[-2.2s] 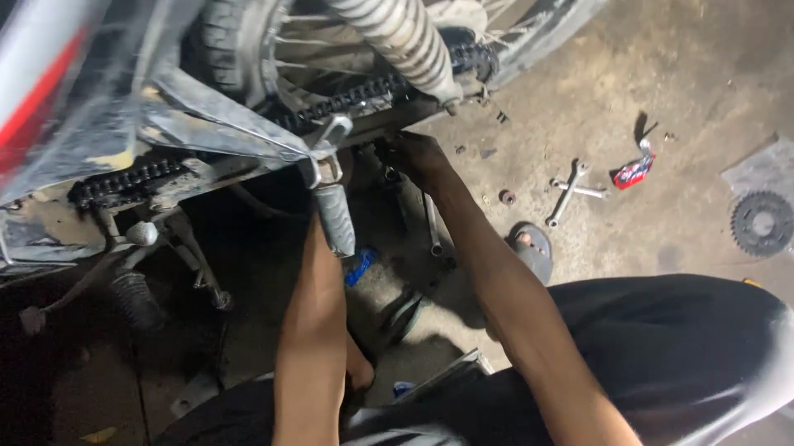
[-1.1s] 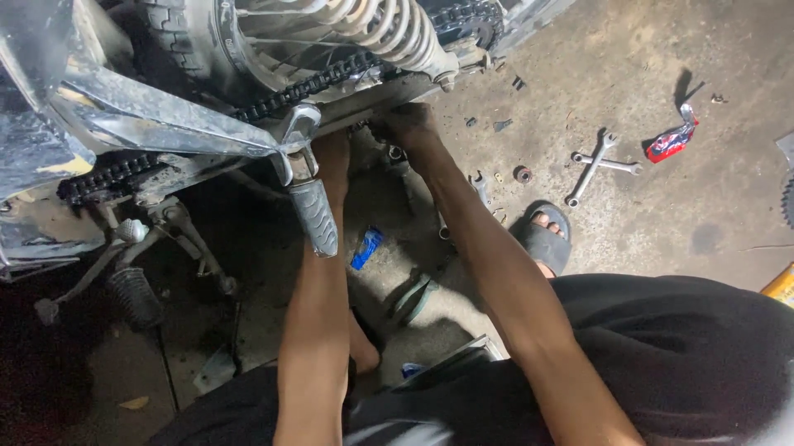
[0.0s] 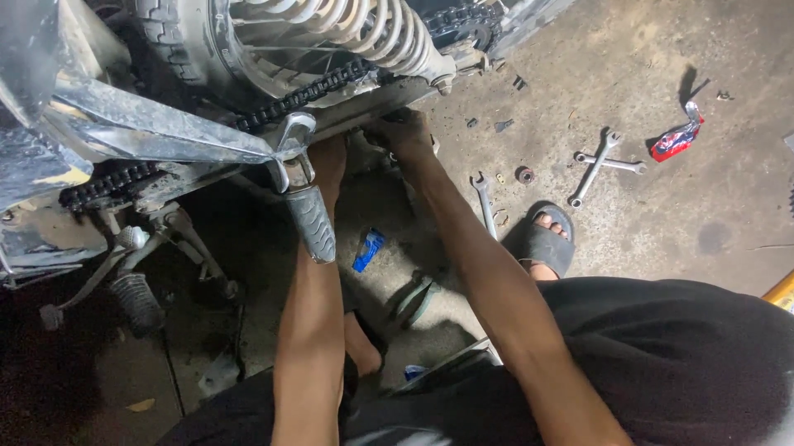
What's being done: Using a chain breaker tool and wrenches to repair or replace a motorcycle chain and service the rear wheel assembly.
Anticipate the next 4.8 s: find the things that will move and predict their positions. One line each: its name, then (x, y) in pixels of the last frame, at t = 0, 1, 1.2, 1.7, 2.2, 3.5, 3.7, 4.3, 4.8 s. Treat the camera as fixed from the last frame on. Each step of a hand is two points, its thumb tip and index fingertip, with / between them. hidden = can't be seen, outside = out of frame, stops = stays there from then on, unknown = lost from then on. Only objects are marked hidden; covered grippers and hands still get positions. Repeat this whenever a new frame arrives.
black motorcycle drive chain: (304, 95) (302, 85) (297, 85) (298, 92) (341, 68) (468, 53) (470, 53) (442, 53) (459, 45)
steel chain breaker tool: hidden hidden hidden hidden (394, 166) (438, 181) (479, 157) (553, 128) (529, 121)
left hand: (336, 129)/(326, 124) (330, 182)/(322, 162) (319, 201)/(310, 179) (351, 176)/(341, 155) (350, 203)/(337, 186) (429, 193)/(417, 197) (456, 172)/(451, 186) (528, 140)/(532, 154) (508, 116)/(503, 136)
right hand: (360, 121)/(374, 116) (376, 114)/(377, 116) (375, 116)/(375, 118) (349, 131)/(355, 116) (415, 115)/(413, 103) (569, 90)/(572, 66) (545, 89)/(547, 72) (517, 106)/(511, 84) (529, 93)/(523, 83)

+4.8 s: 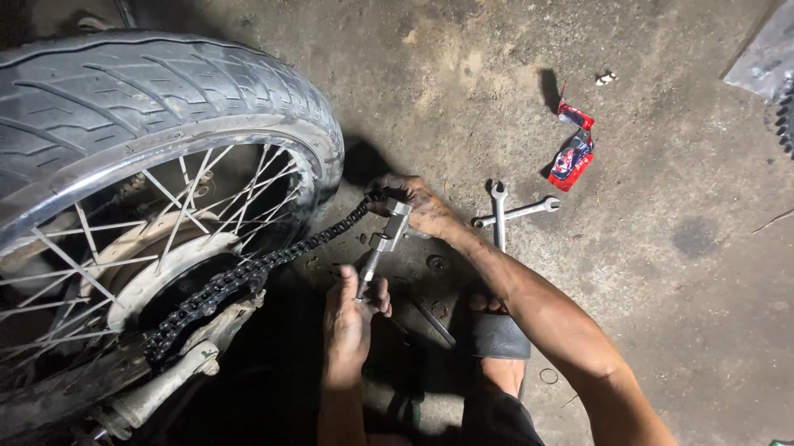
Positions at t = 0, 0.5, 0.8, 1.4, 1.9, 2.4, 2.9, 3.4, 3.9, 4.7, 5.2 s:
left hand: (342, 275)/(367, 274) (345, 294)/(364, 289) (340, 293)/(364, 282) (334, 295)/(350, 278) (338, 284)/(355, 271) (361, 288)/(359, 266) (339, 282)/(370, 282) (354, 288)/(366, 273) (338, 284)/(366, 289) (358, 290)/(360, 277) (357, 292)/(354, 273)

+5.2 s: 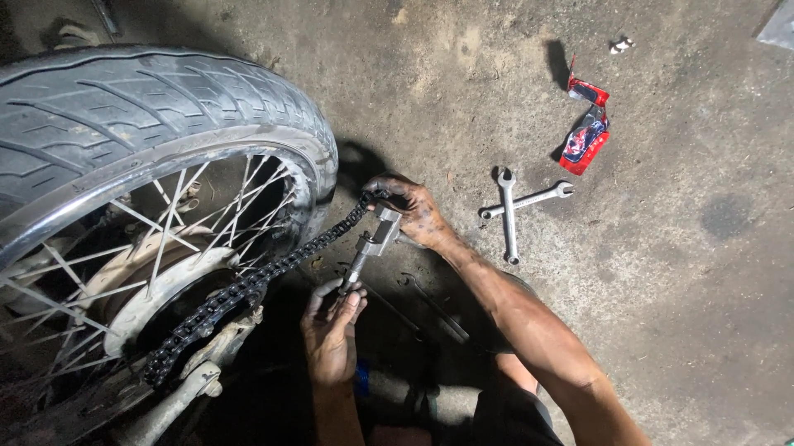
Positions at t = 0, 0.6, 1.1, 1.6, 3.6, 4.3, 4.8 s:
black motorcycle drive chain: (252, 281) (256, 286) (255, 287) (256, 286) (275, 263) (272, 259) (254, 268)
steel chain breaker tool: (381, 238) (383, 244) (381, 246) (386, 244) (391, 273) (417, 241) (403, 191)
left hand: (349, 302)/(345, 283) (354, 269)/(377, 273) (346, 273)/(374, 293) (364, 271)/(378, 290) (402, 308)/(413, 314) (410, 270)/(434, 280) (395, 209)/(434, 199)
right hand: (370, 211)/(366, 190) (375, 223)/(368, 194) (369, 213)/(364, 192) (376, 216)/(367, 197) (407, 184)/(399, 160) (402, 179)/(401, 157) (381, 174)/(377, 156)

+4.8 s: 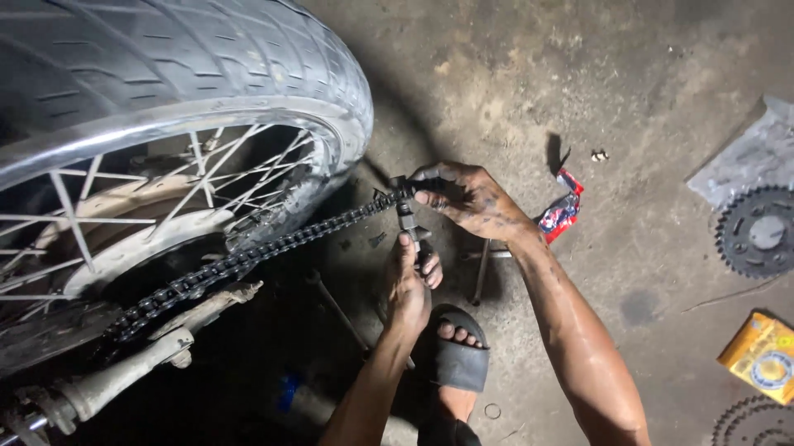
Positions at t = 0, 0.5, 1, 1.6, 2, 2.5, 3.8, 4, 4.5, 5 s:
left hand: (398, 234)/(433, 236) (409, 230)/(438, 232) (402, 233)/(427, 238) (409, 238)/(414, 247) (411, 232)/(411, 239) (419, 225)/(415, 234) (424, 232)/(431, 235) stops
right hand: (420, 201)/(418, 185) (411, 198)/(416, 171) (412, 199)/(421, 175) (413, 198)/(423, 174) (414, 194)/(425, 174) (412, 196)/(421, 176) (417, 196)/(431, 176) stops

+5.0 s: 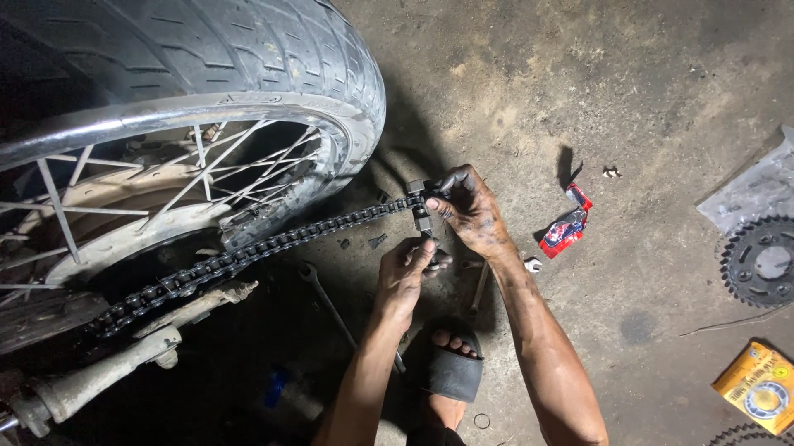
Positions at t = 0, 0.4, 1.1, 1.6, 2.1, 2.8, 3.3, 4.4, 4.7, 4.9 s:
black motorcycle drive chain: (251, 254) (253, 255) (263, 256) (265, 236) (249, 255) (288, 260) (292, 268) (333, 272) (330, 260) (307, 282)
steel chain breaker tool: (421, 218) (421, 220) (422, 227) (440, 217) (402, 260) (451, 194) (435, 210) (473, 222) (462, 228) (461, 235)
large silver wrench: (398, 363) (398, 363) (398, 363) (398, 363) (376, 332) (455, 311) (544, 276) (518, 276) (479, 266) (482, 274)
left hand: (431, 242)/(438, 244) (431, 245)/(442, 246) (430, 245)/(432, 262) (354, 355)/(344, 350) (404, 338)/(393, 339) (425, 313)/(418, 287) (474, 281)/(475, 267) (455, 288)/(445, 269) (426, 272)/(419, 267) (430, 283)/(425, 273)
right hand: (426, 203)/(443, 189) (428, 203)/(442, 188) (410, 201)/(419, 191) (452, 179)/(452, 150) (388, 224)/(398, 235) (479, 142)/(430, 130) (451, 167)/(434, 144) (492, 181)/(480, 190) (447, 193)/(463, 199) (441, 199)/(458, 210)

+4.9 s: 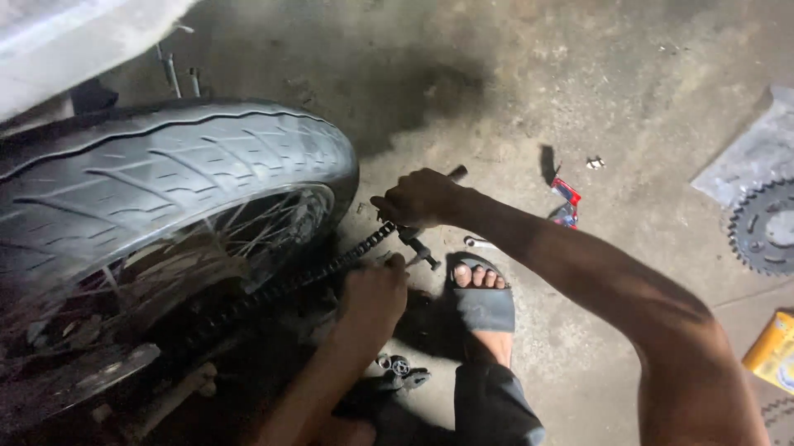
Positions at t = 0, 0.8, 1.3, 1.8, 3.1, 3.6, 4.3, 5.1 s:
black motorcycle drive chain: (275, 292) (277, 296) (279, 292) (278, 273) (281, 285) (286, 291) (246, 301) (181, 403)
steel chain breaker tool: (408, 234) (408, 228) (404, 226) (400, 215) (412, 261) (427, 263) (360, 249) (261, 389)
large silver wrench: (408, 264) (405, 269) (411, 272) (409, 266) (373, 295) (357, 307) (404, 315) outside
left hand: (392, 281)/(389, 273) (417, 280)/(411, 271) (413, 277)/(408, 269) (406, 265)/(404, 278) (388, 309)/(390, 286) (372, 324)/(375, 298) (406, 330)/(406, 312) (275, 429)/outside
right hand: (382, 206)/(405, 213) (389, 206)/(395, 192) (390, 177)/(379, 197) (379, 152)/(382, 175) (417, 194)/(398, 197) (405, 295)/(401, 300) (341, 202)/(376, 226) (253, 390)/(236, 347)

